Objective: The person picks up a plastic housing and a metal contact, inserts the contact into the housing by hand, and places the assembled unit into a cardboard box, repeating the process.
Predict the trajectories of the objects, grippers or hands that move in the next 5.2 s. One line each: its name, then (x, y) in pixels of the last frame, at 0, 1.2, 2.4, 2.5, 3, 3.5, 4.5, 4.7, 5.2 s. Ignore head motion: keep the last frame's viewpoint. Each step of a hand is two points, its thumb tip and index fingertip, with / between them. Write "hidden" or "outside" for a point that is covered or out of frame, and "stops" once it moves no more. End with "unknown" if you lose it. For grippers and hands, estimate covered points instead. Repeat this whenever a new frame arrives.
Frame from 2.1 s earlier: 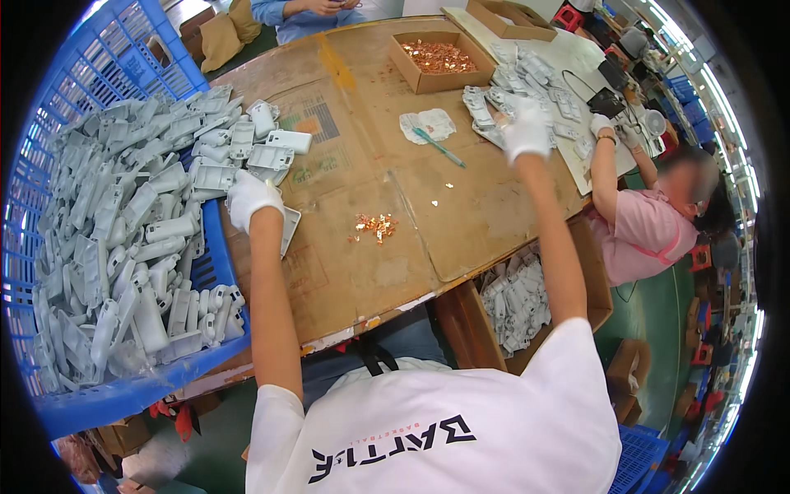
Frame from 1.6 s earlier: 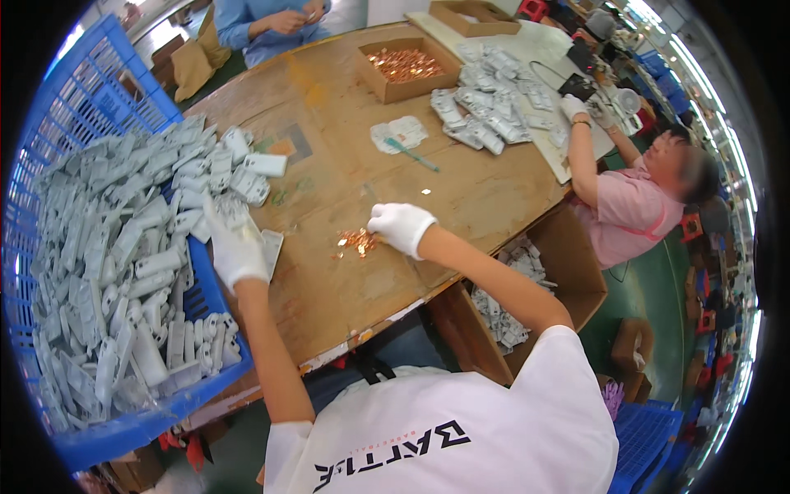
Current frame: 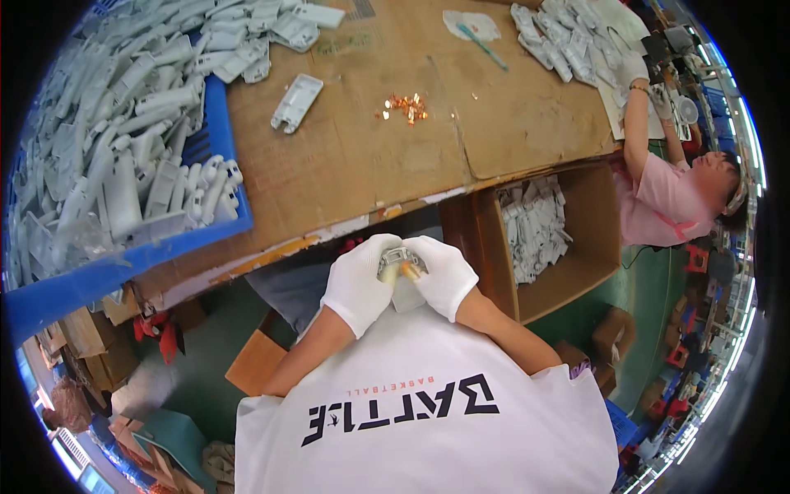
white plastic housing: (264, 14) (264, 14) (264, 14) (264, 14) (264, 14) (264, 14) (292, 33) (298, 36) (320, 51)
handful of copper contacts: hidden hidden outside outside outside (411, 60) (402, 85) stops
left hand: (392, 262)/(396, 240) (399, 273)/(407, 249) (285, 207)/(287, 187) (288, 207)/(295, 190) (293, 206)/(300, 192) (292, 192)/(300, 180) (300, 39)/(313, 25) (299, 36)/(306, 31) (325, 43)/(319, 33)
right hand: (406, 261)/(404, 247) (421, 286)/(418, 258) outside outside outside (405, 65)/(404, 68) (440, 72)/(429, 61) (449, 76)/(440, 73) (457, 77)/(451, 67)

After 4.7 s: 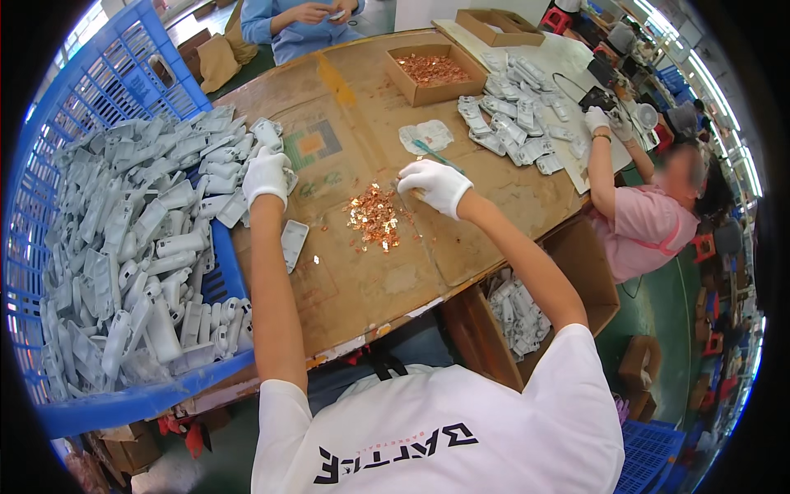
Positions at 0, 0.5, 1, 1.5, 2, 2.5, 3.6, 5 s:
white plastic housing: (279, 173) (297, 202) (342, 307) (344, 296) (351, 284) (336, 303) (347, 324) (312, 227)
left hand: (280, 173)/(285, 167) (299, 193)/(293, 184) (337, 294)/(334, 286) (332, 291)/(324, 275) (346, 286)/(333, 266) (340, 295)/(326, 279) (353, 330)/(339, 314) (322, 229)/(320, 221)
right hand: (411, 192)/(403, 191) (419, 190)/(413, 182) (417, 190)/(408, 180) (422, 216)/(414, 216) (425, 210)/(421, 208) (391, 246)/(382, 245) (351, 314)/(351, 295) (350, 204)/(344, 205)

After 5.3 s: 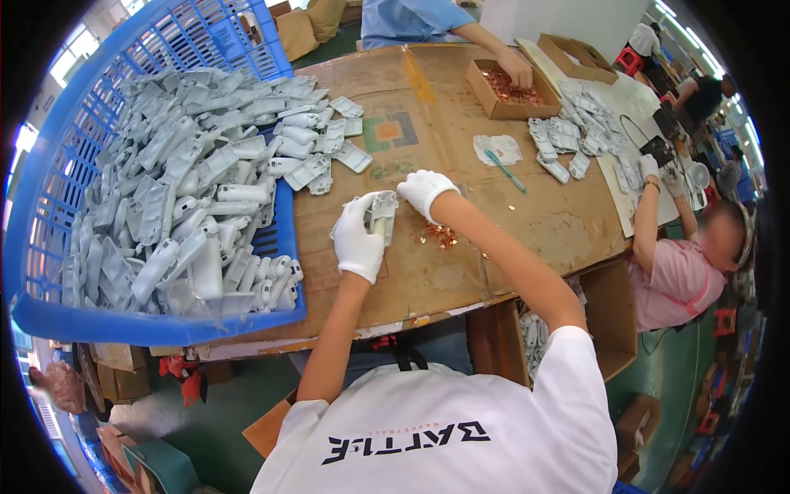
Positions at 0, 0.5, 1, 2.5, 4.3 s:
white plastic housing: (381, 216) (377, 251) (367, 265) (451, 343) hidden
left hand: (379, 222)/(375, 197) (378, 253)/(358, 231) (370, 266)/(355, 248) (442, 344)/(439, 335) (349, 234)/(350, 218)
right hand: (417, 197)/(413, 195) (424, 201)/(421, 193) (369, 261)/(360, 249) (446, 344)/(447, 341) (479, 196)/(469, 189)

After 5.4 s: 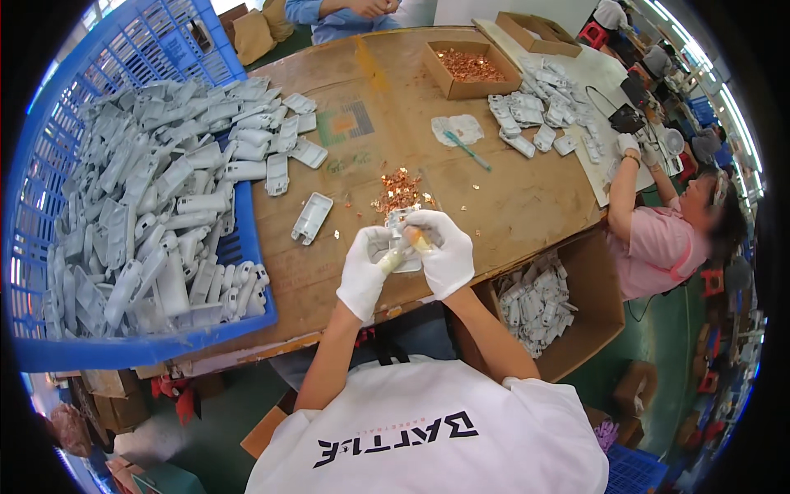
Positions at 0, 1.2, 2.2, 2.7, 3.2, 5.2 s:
white plastic housing: (402, 238) (399, 326) (380, 316) (372, 307) (375, 308) (383, 322)
left hand: (398, 248)/(396, 236) (392, 333)/(392, 310) (376, 320)/(370, 304) (386, 337)/(357, 299) (374, 325)/(361, 291) (381, 324)/(375, 299)
right hand: (406, 235)/(405, 219) (403, 318)/(392, 310) (383, 306)/(370, 305) (369, 307)/(371, 297) (373, 307)/(378, 288) (406, 330)/(399, 312)

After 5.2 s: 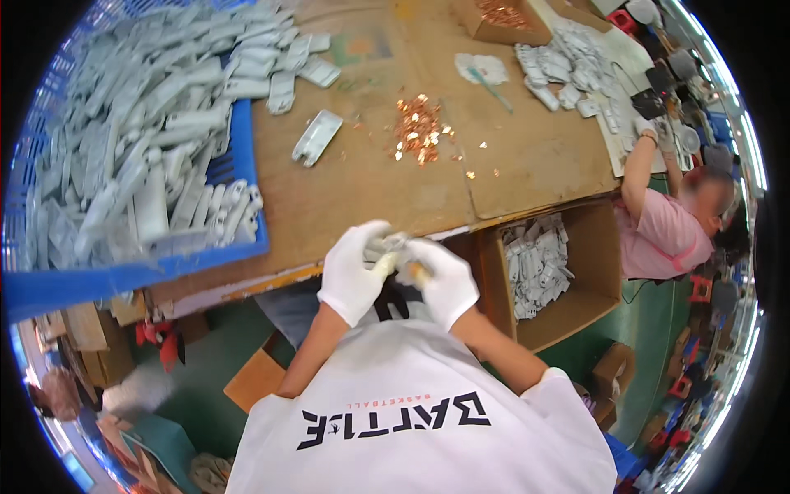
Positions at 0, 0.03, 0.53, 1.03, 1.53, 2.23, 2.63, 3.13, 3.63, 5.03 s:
white plastic housing: (393, 253) (420, 229) (535, 70) hidden hidden hidden hidden hidden hidden hidden
white plastic housing: (281, 91) (281, 91) (285, 86) (347, 129) (371, 198) (367, 191) (364, 190) (364, 176) (377, 202) (577, 83)
left hand: (387, 257)/(384, 229) (380, 247)/(375, 216) (297, 104)/(279, 90) (327, 145)/(330, 131) (341, 203)/(368, 195) (354, 193)/(340, 169) (352, 193)/(344, 160) (363, 182)/(347, 142) (376, 212)/(370, 180) (329, 87)/(317, 89)
right hand: (415, 267)/(409, 246) (438, 238)/(433, 219) (516, 86)/(517, 80) (418, 152)/(408, 148) (428, 142)/(411, 133) (417, 145)/(411, 139) (408, 145)/(408, 142) (379, 172)/(370, 159) (383, 192)/(385, 179) (565, 82)/(571, 83)

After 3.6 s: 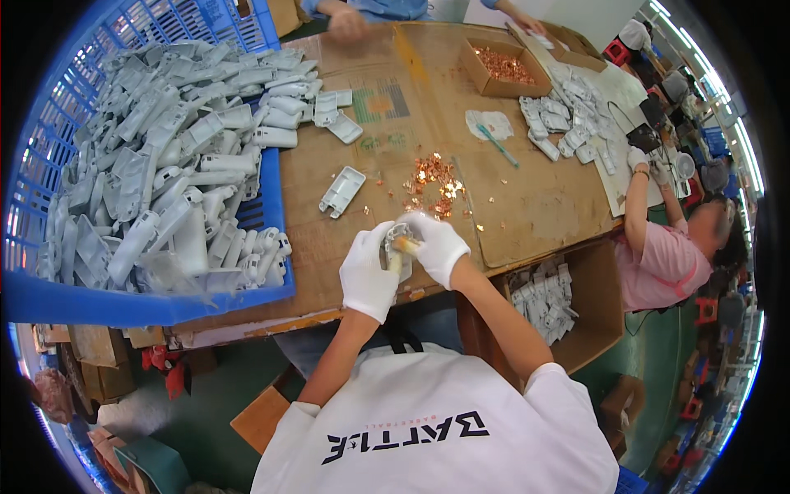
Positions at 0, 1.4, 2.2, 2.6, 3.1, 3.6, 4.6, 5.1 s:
white plastic housing: (397, 248) (574, 125) hidden hidden hidden hidden hidden hidden
white plastic housing: (344, 127) (344, 127) (325, 131) (384, 215) (419, 237) (417, 259) (418, 359) (413, 354)
left hand: (394, 257)/(389, 227) (349, 137)/(338, 138) (318, 125)/(293, 120) (359, 211)/(363, 178) (407, 237)/(406, 209) (412, 253)/(408, 232) (408, 354)/(412, 349) (405, 349)/(407, 342)
right hand: (401, 239)/(403, 227) (563, 126)/(569, 125) (449, 213)/(449, 210) (446, 200)/(443, 196) (452, 214)/(449, 205) (429, 240)/(423, 228) (421, 357)/(421, 349) (416, 359)/(417, 346)

